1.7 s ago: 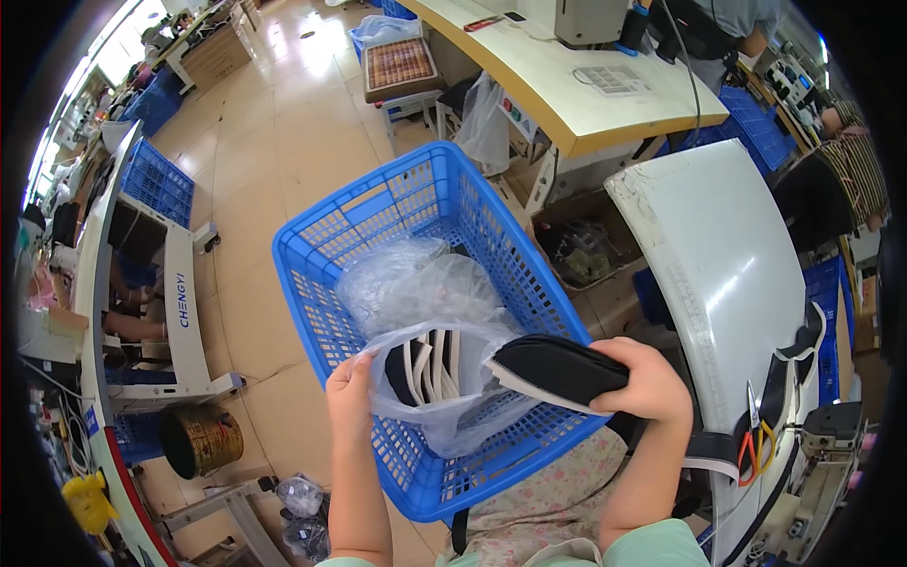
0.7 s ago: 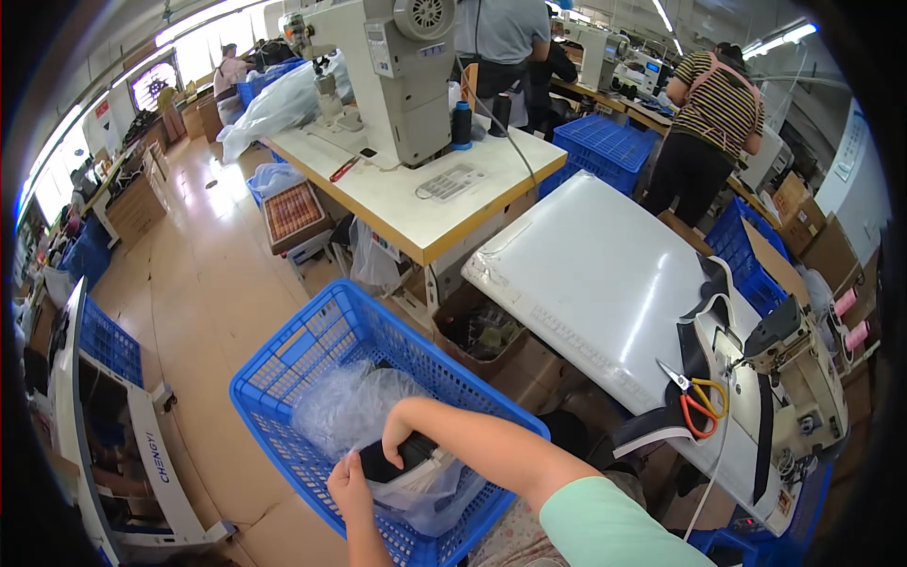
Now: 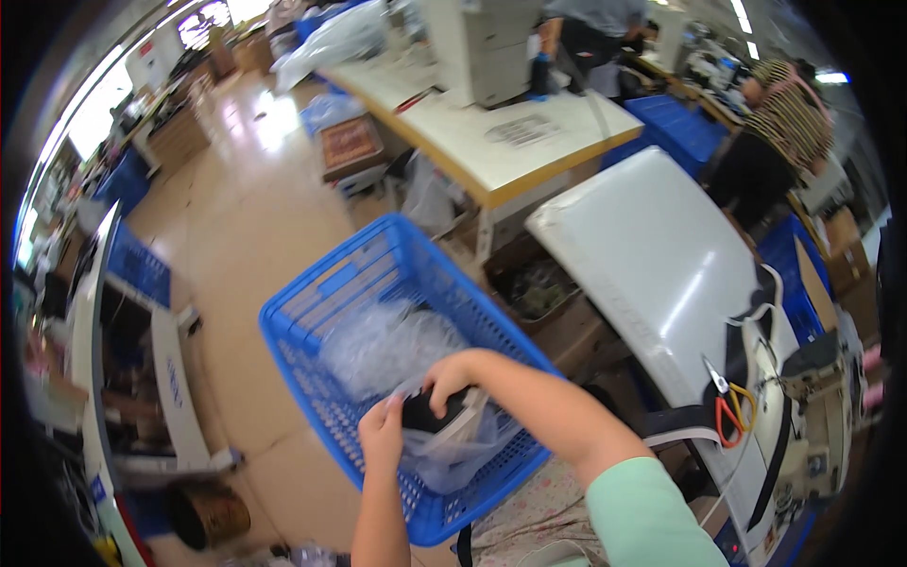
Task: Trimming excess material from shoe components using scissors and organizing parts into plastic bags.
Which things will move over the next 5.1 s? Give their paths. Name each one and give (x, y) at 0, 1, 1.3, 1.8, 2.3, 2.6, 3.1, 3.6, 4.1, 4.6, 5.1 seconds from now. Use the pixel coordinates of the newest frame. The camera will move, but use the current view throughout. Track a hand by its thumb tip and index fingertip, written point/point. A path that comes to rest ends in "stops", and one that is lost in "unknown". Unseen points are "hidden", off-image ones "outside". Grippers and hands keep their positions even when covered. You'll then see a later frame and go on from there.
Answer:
stack of black shoe pieces with white edging: (442, 415) (431, 398) (426, 406) (409, 407) (416, 382) (456, 414) (479, 456) (459, 458) (465, 467) (529, 511) outside
clear plastic bag of shoe pieces: (451, 439) (448, 431) (445, 437) (418, 423) (407, 382) (453, 428) (474, 454) (451, 456) (461, 465) (514, 505) outside
left hand: (397, 397)/(403, 395) (410, 394)/(418, 393) (402, 393)/(412, 389) (338, 389)/(350, 387) (360, 357)/(367, 360) (445, 402)/(446, 404) (464, 459)/(461, 444) (388, 431)/(374, 428) (398, 493)/(392, 480) (324, 544)/(328, 525) outside
right hand: (446, 415)/(436, 406) (415, 415)/(432, 385) (423, 402)/(429, 391) (451, 446)/(466, 420) (422, 434)/(430, 431) (432, 451)/(443, 449) (522, 466)/(524, 457) (530, 468)/(528, 465) (538, 458)/(532, 454) (611, 465)/(624, 458) (775, 560)/(762, 566)

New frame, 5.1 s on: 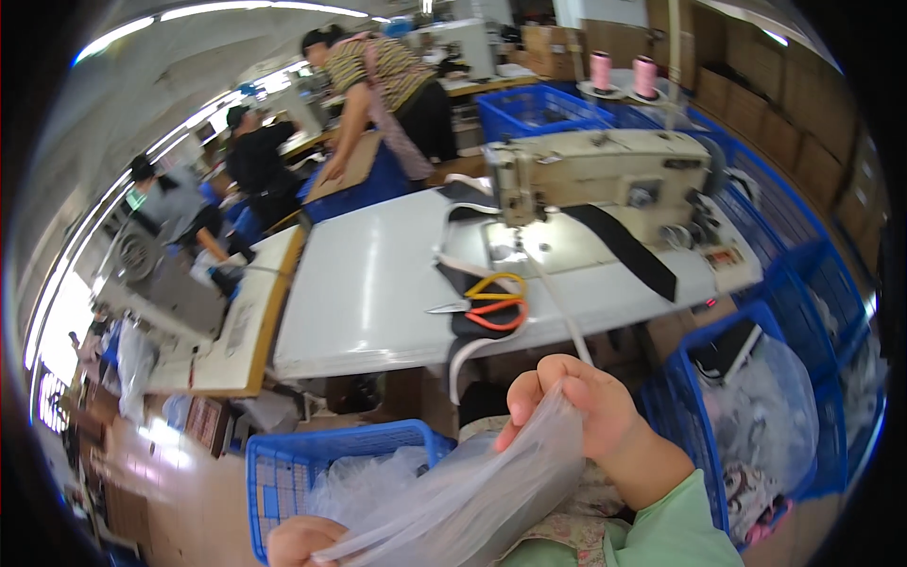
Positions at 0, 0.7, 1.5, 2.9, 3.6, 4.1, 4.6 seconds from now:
stack of black shoe pieces with white edging: (489, 507) (624, 455) (610, 457) (625, 455) (629, 448) (627, 433) (622, 448)
clear plastic bag of shoe pieces: (475, 503) (623, 450) (611, 449) (626, 444) (631, 438) (626, 426) (623, 441)
left hand: (324, 560)/(330, 553) (615, 378)/(616, 414) (627, 405)/(632, 384) (624, 433)/(633, 422) (619, 429)/(633, 416) (615, 438)/(612, 438) (646, 411)/(622, 421)
right hand: (581, 378)/(569, 402) (639, 361)/(638, 374) (623, 390)/(629, 387) (651, 425)/(646, 398) (634, 408)/(627, 407) (639, 391)/(643, 386) (646, 402)/(648, 397)

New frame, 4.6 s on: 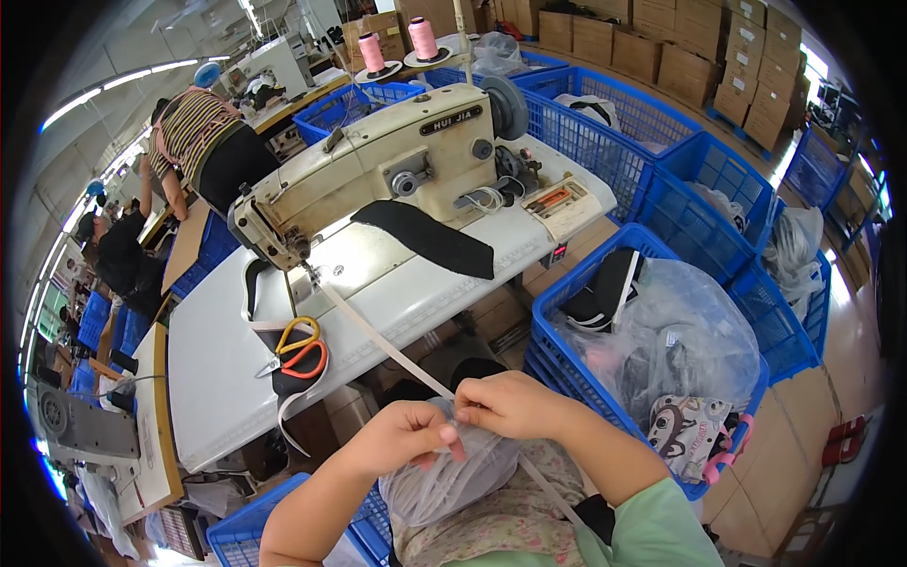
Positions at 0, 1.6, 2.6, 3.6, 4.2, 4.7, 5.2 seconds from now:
stack of black shoe pieces with white edging: (446, 475) (453, 478) (441, 486) (453, 484) (483, 477) (584, 450) (708, 391)
clear plastic bag of shoe pieces: (446, 468) (453, 470) (443, 473) (451, 475) (460, 469) (538, 439) (627, 392)
left hand: (457, 433)/(437, 447) (444, 440)/(445, 429) (434, 435)/(433, 426) (433, 449)/(426, 445) (436, 457)/(423, 457) (354, 424)/(368, 416) (484, 339)/(487, 339)
right hand: (463, 417)/(470, 407) (463, 436)/(468, 427) (450, 443)/(452, 431) (451, 438)/(449, 432) (446, 445)/(441, 434) (443, 455)/(444, 445) (743, 434)/(759, 408)

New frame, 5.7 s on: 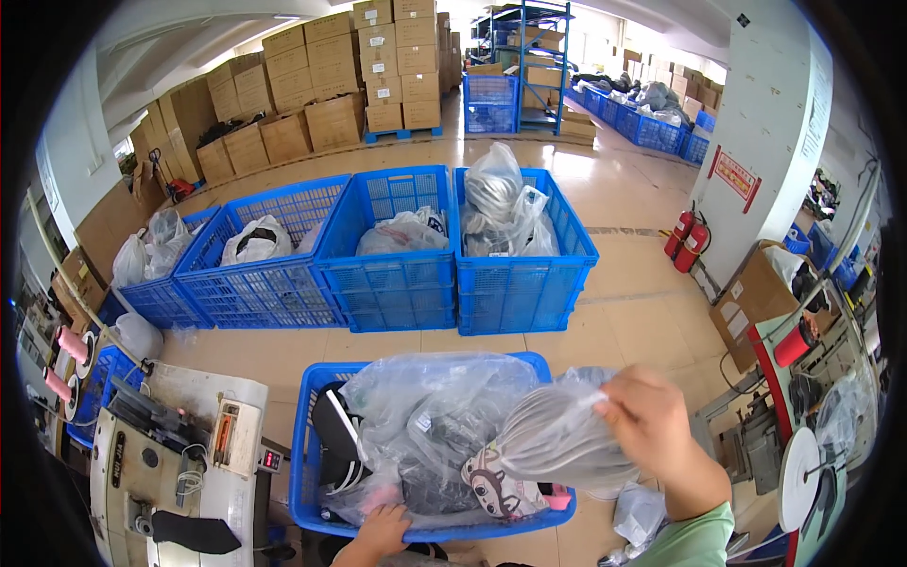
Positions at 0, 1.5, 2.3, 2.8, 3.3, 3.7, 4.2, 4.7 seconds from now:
stack of black shoe pieces with white edging: (567, 437) (466, 186) hidden hidden hidden hidden hidden hidden
clear plastic bag of shoe pieces: (570, 432) (483, 191) (483, 191) (483, 191) hidden hidden hidden hidden
left hand: (407, 545)/(409, 524) (408, 542)/(411, 527) outside unknown
right hand: (597, 406)/(603, 393) (548, 259)/(542, 256) outside unknown

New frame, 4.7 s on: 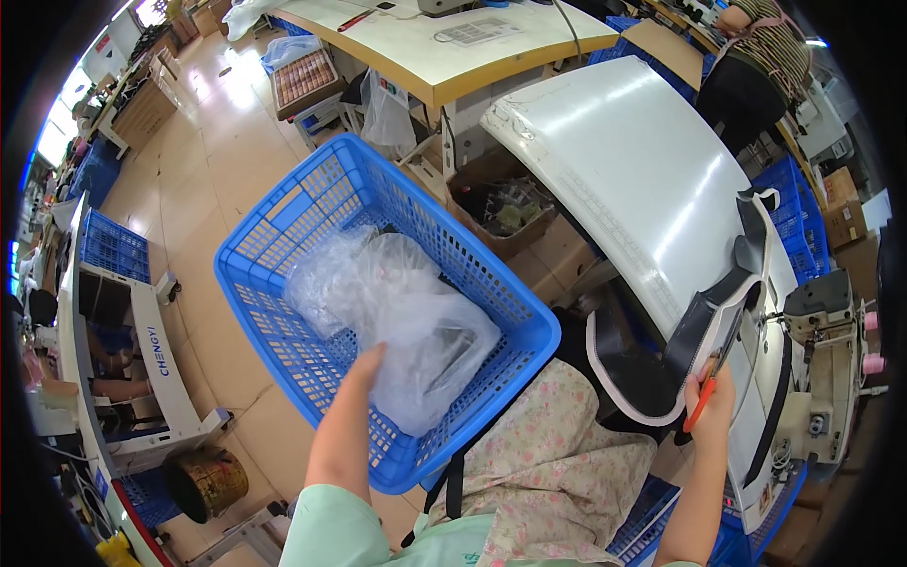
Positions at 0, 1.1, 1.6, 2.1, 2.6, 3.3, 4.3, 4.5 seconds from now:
orange and yellow scissors: (707, 378) (706, 392) (684, 418) (579, 490) (634, 517) (634, 518) (662, 352) (602, 421)
chain of black shoe pieces joined by white tape: (680, 347) (682, 350) (690, 355) (716, 352) (705, 404) (714, 410) (662, 384) (662, 381)
crumpled clear plastic bag: (429, 357) (429, 353) (460, 358) (600, 435) stops
left hand: (384, 344)/(379, 349) (426, 382)/(416, 344) (464, 344)/(458, 334) (614, 377)/(606, 394) (615, 435)/(603, 432) (620, 448)/(614, 448) (397, 445)/(390, 455) (530, 417)/(517, 428)
right hand: (694, 376)/(704, 380) (694, 384)/(702, 389) (650, 427)/(661, 418) (558, 490)/(568, 476) (606, 545)/(620, 516) (608, 539)/(623, 531) (643, 351)/(650, 349) (577, 417)/(588, 408)

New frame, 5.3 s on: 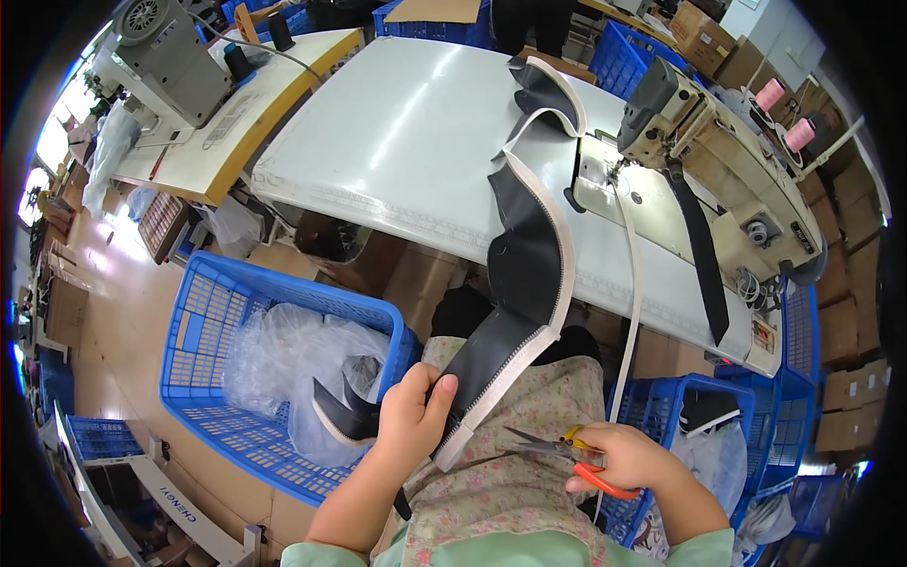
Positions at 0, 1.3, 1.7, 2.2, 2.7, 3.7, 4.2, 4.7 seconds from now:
orange and yellow scissors: (574, 452) (567, 458) (523, 199) (419, 361) (436, 448) (553, 459) (553, 262) (468, 395)
chain of black shoe pieces joined by white tape: (510, 319) (520, 314) (464, 257) (434, 299) (480, 299) (484, 308) (478, 289) (459, 335)
left hand: (452, 378)/(439, 389) (461, 393)/(445, 402) (383, 446)/(371, 455) (316, 430)/(327, 449) (414, 382)/(409, 394) (465, 404)/(453, 412) (397, 465)/(386, 474) (342, 424)/(359, 448)
right hand: (565, 489)/(576, 451) (563, 486)/(601, 463) (501, 215)/(525, 219) (409, 368)/(417, 348) (435, 453)/(445, 436) (544, 491)/(569, 470) (523, 273)/(536, 279) (455, 399)/(467, 385)

